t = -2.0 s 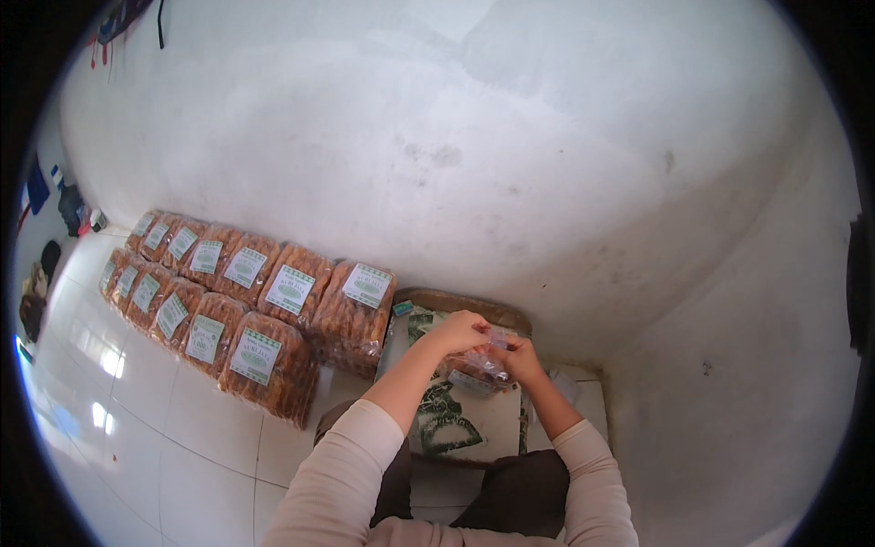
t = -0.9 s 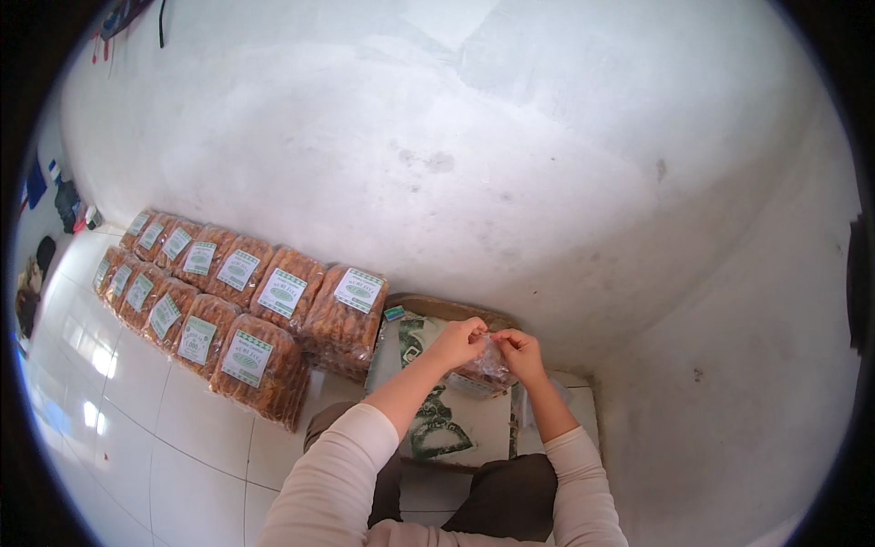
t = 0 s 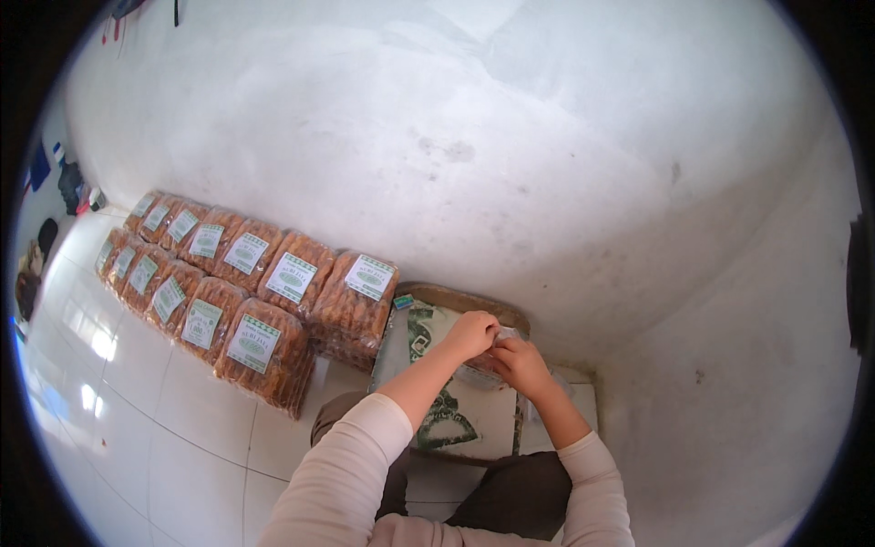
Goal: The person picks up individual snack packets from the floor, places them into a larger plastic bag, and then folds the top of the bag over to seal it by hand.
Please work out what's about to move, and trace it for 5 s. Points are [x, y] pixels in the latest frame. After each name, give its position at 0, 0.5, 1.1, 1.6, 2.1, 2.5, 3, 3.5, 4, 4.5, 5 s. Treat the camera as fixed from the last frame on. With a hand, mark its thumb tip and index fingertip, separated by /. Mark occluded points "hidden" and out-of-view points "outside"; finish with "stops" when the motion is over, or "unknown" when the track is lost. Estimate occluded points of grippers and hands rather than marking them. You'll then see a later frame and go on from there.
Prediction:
right hand: [495, 362]/[494, 353] [499, 351]/[498, 345] [488, 370]/[488, 356] [498, 357]/[495, 351] [499, 355]/[494, 347] [502, 359]/[495, 347] [494, 359]/[495, 348] [495, 352]/[495, 339] [498, 345]/[502, 335] [502, 347]/[507, 339] [504, 360]/[502, 347]

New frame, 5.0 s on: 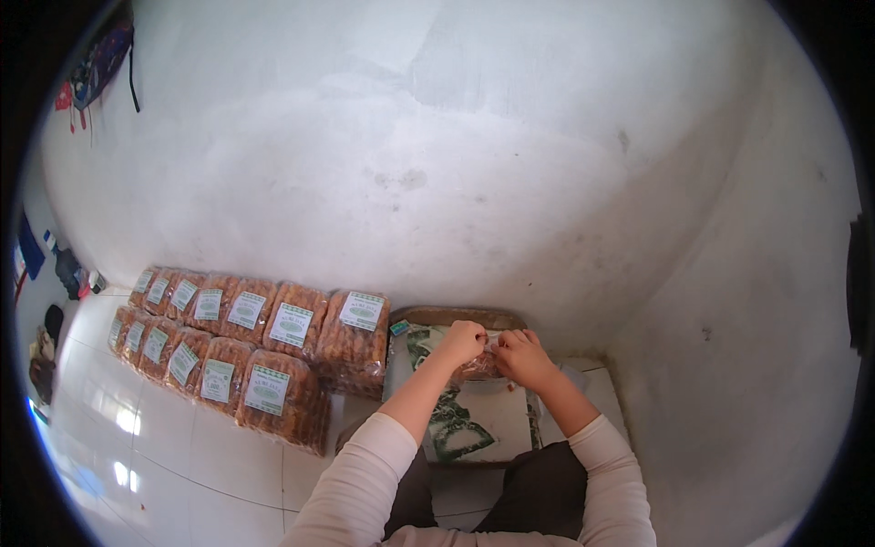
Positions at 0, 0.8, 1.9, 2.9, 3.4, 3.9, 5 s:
left hand: [483, 339]/[484, 338] [481, 337]/[480, 339] [486, 344]/[485, 343] [475, 353]/[479, 346] [474, 356]/[481, 343] [489, 346]/[493, 341] [490, 348]/[490, 342]

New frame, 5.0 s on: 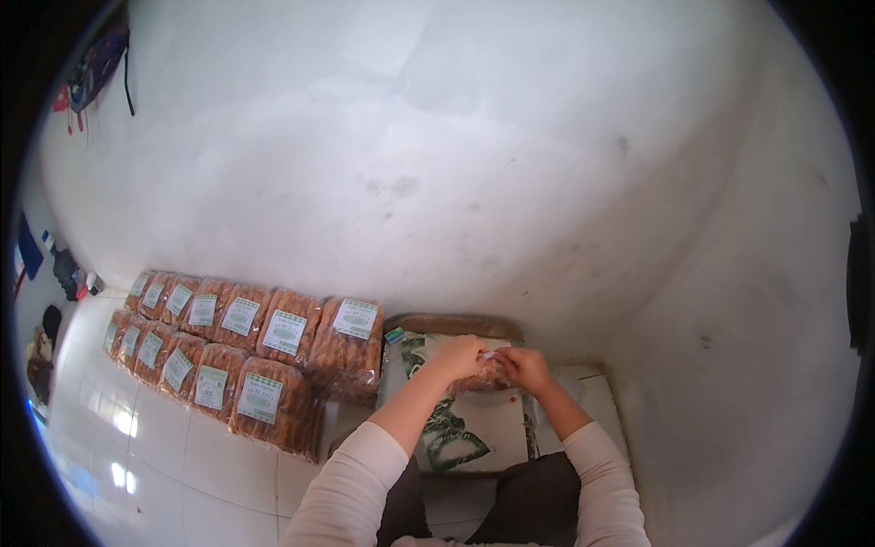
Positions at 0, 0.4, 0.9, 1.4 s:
clear plastic bag of brown snacks: [487, 372] [487, 371] [451, 379] [447, 379]
left hand: [485, 358]/[484, 351] [479, 358]/[481, 353] [439, 356]/[439, 351] [432, 362]/[430, 357]
right hand: [500, 357]/[501, 351] [498, 357]/[499, 350] [457, 357]/[456, 349] [457, 358]/[449, 349]

